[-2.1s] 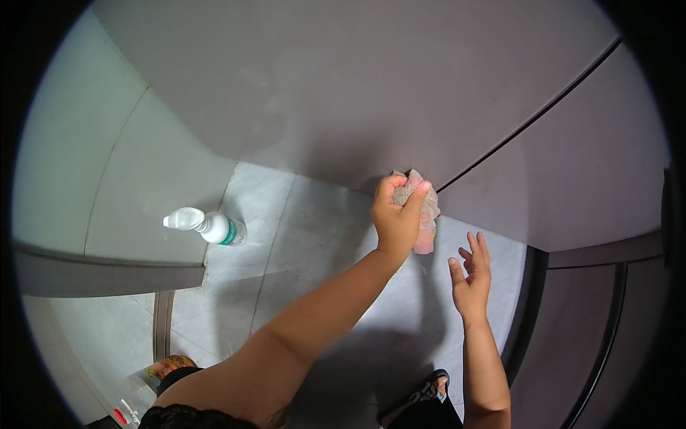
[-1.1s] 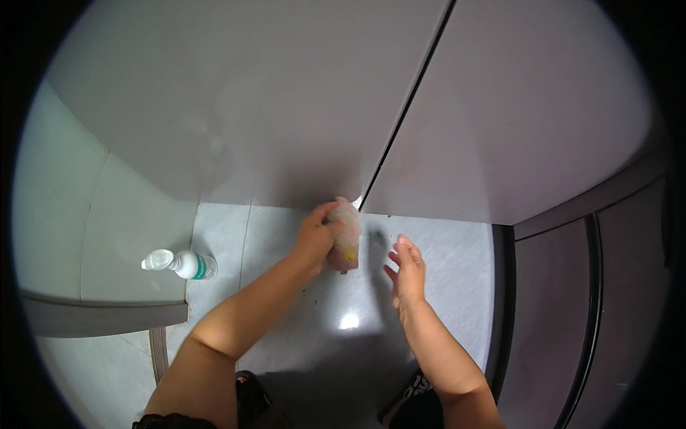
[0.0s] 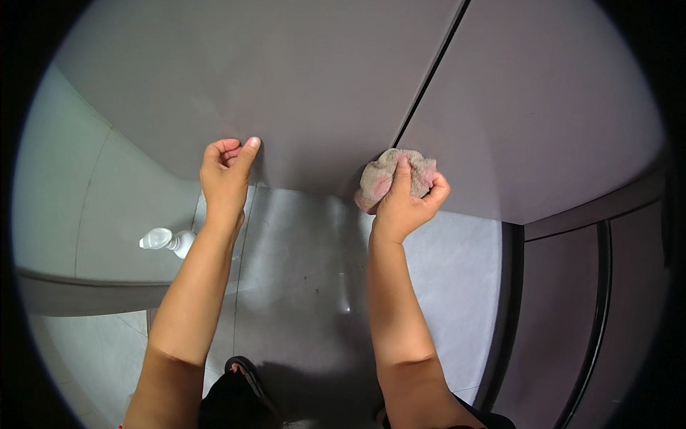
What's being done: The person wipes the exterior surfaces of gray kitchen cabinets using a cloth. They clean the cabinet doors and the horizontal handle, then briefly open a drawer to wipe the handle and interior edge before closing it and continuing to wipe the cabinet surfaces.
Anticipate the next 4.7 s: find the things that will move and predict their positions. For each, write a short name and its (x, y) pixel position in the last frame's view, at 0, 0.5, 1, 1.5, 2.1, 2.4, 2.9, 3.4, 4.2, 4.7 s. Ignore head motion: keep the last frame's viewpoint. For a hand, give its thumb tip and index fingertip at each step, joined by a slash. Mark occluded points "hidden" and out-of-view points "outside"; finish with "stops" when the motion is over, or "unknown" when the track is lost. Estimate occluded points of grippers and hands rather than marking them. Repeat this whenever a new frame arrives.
pink and gray cloth: (392, 178) (409, 164) (404, 168) (406, 168) (390, 198) (410, 162) (383, 192) (406, 190) (435, 146) (422, 143)
left hand: (257, 140)/(240, 141) (310, 158)/(297, 171) (309, 157)/(298, 171) (308, 158)/(299, 172) (311, 157)/(300, 172) (312, 157)/(301, 173) (307, 155)/(298, 170) (310, 153)/(301, 167) (307, 157)/(302, 170) (306, 161)/(303, 173)
right hand: (403, 168)/(424, 176) (410, 150)/(440, 160) (409, 153)/(435, 167) (410, 150)/(438, 168) (396, 186)/(415, 197) (410, 142)/(438, 164) (390, 177)/(406, 189) (395, 177)/(421, 189) (417, 133)/(456, 150) (409, 127)/(441, 147)

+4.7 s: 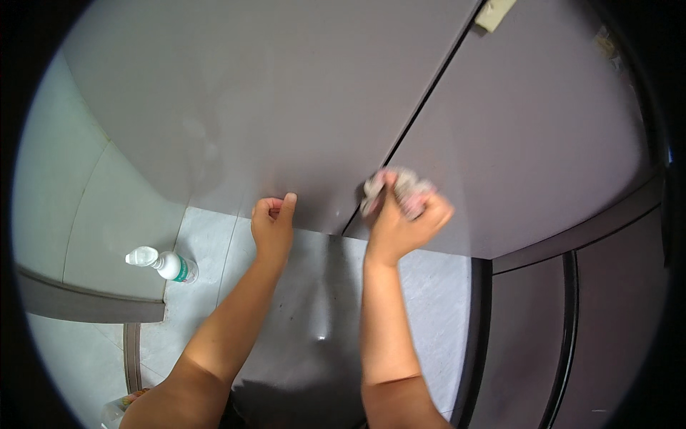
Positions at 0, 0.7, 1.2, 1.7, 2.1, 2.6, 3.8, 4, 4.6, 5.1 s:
pink and gray cloth: (398, 191) (401, 228) (416, 206) (422, 191) (416, 202) (541, 94) (487, 143) (464, 189) (445, 219) (432, 165)
left hand: (291, 196)/(286, 207) (298, 194)/(293, 206) (297, 195)/(291, 206) (293, 194)/(289, 205) (293, 193)/(288, 203) (299, 197)/(296, 206) (318, 215)/(312, 219) (303, 173)/(299, 182) (298, 180)/(294, 185) (307, 193)/(301, 195)
right hand: (387, 175)/(415, 195) (399, 212)/(418, 229) (408, 186)/(432, 209) (419, 167)/(440, 193) (418, 182)/(437, 197) (538, 72)/(561, 68) (466, 160)/(505, 128) (456, 192)/(481, 169) (427, 226)/(416, 209) (388, 176)/(392, 157)

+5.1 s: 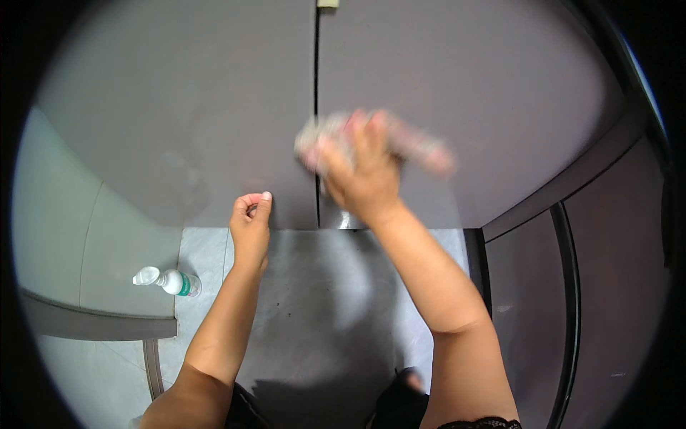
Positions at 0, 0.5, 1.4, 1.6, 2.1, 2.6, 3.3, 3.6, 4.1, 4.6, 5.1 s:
pink and gray cloth: (364, 142) (456, 127) (449, 206) (380, 206) (401, 209) (483, 220) (512, 194) (462, 223) (506, 178) (535, 168) (495, 183)
left hand: (267, 193)/(265, 197) (258, 203)/(255, 206) (272, 216)/(269, 221) (291, 207)/(288, 210) (270, 199)/(267, 202) (208, 218)/(207, 220) (278, 238)/(270, 233) (294, 240)/(287, 235) (320, 167)/(346, 126) (298, 172)/(333, 134) (305, 171)/(337, 133)
right hand: (329, 162)/(318, 144) (437, 136)/(452, 108) (415, 205)/(468, 194) (350, 205)/(401, 193) (397, 202)/(405, 209) (493, 211)/(479, 205) (503, 184)/(503, 177) (470, 211)/(460, 211) (493, 175)/(519, 172) (522, 166)/(538, 163) (476, 180)/(508, 173)

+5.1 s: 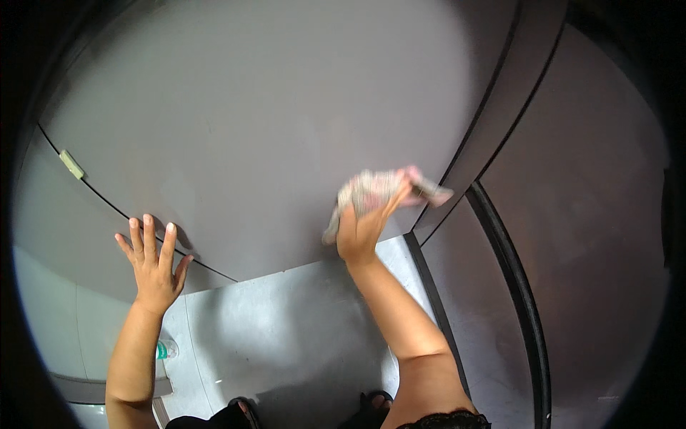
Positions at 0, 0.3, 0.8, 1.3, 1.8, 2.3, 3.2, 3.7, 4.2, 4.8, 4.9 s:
pink and gray cloth: (377, 193) (427, 120) (336, 245) (414, 182) (430, 101) (343, 238) (234, 196) (291, 177) (284, 209) (284, 246) (285, 240)
left hand: (177, 253)/(168, 224) (179, 250)/(172, 225) (186, 248)/(179, 226) (255, 239)/(251, 212) (296, 217)/(323, 195) (239, 272)/(252, 247) (200, 257)/(171, 229) (197, 255)/(169, 226) (216, 258)/(211, 233) stops
right hand: (347, 201)/(396, 173) (393, 125)/(447, 109) (347, 231)/(350, 227) (390, 188)/(414, 174) (407, 112)/(440, 98) (323, 250)/(347, 224) (206, 223)/(205, 186) (270, 193)/(300, 149) (257, 205)/(313, 180) (269, 239)/(319, 216) (270, 233)/(326, 213)

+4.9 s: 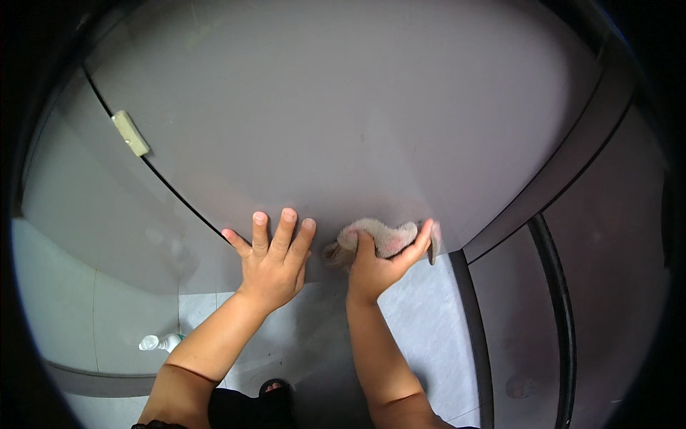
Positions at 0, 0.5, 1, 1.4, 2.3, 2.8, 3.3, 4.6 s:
pink and gray cloth: (382, 238) (375, 219) (386, 206) (393, 231) (389, 246) (403, 180) (424, 204) (486, 196)
left hand: (295, 247)/(304, 219) (295, 249)/(304, 221) (296, 248)/(305, 220) (297, 248)/(305, 218) (294, 248)/(300, 218) (291, 252)/(291, 222) (313, 241)/(323, 207) (413, 233)/(429, 192)
right hand: (365, 230)/(427, 216) (365, 214)/(440, 203) (384, 197)/(463, 194) (385, 215)/(451, 216) (362, 242)/(407, 227) (392, 156)/(482, 125) (405, 199)/(437, 177) (477, 206)/(492, 176)

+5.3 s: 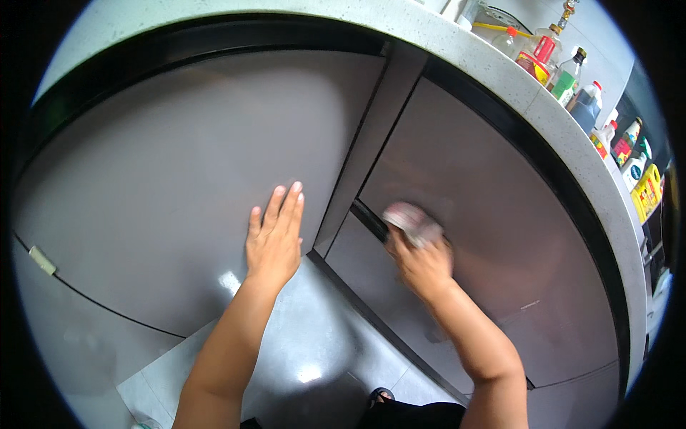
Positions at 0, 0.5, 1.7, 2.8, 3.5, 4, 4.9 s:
pink and gray cloth: (413, 223) (481, 246) (432, 181) (391, 113) (380, 120) (437, 131) (596, 341)
left hand: (296, 238)/(295, 198) (405, 241)/(406, 188) (432, 239)/(428, 200) (396, 234)/(379, 189) (364, 233)/(346, 191) (382, 251)/(361, 202) (468, 320)/(453, 260)
right hand: (401, 252)/(395, 224) (464, 246)/(495, 200) (431, 116)/(428, 99) (410, 85)/(407, 60) (397, 71)/(399, 40) (472, 126)/(496, 79) (614, 323)/(631, 314)

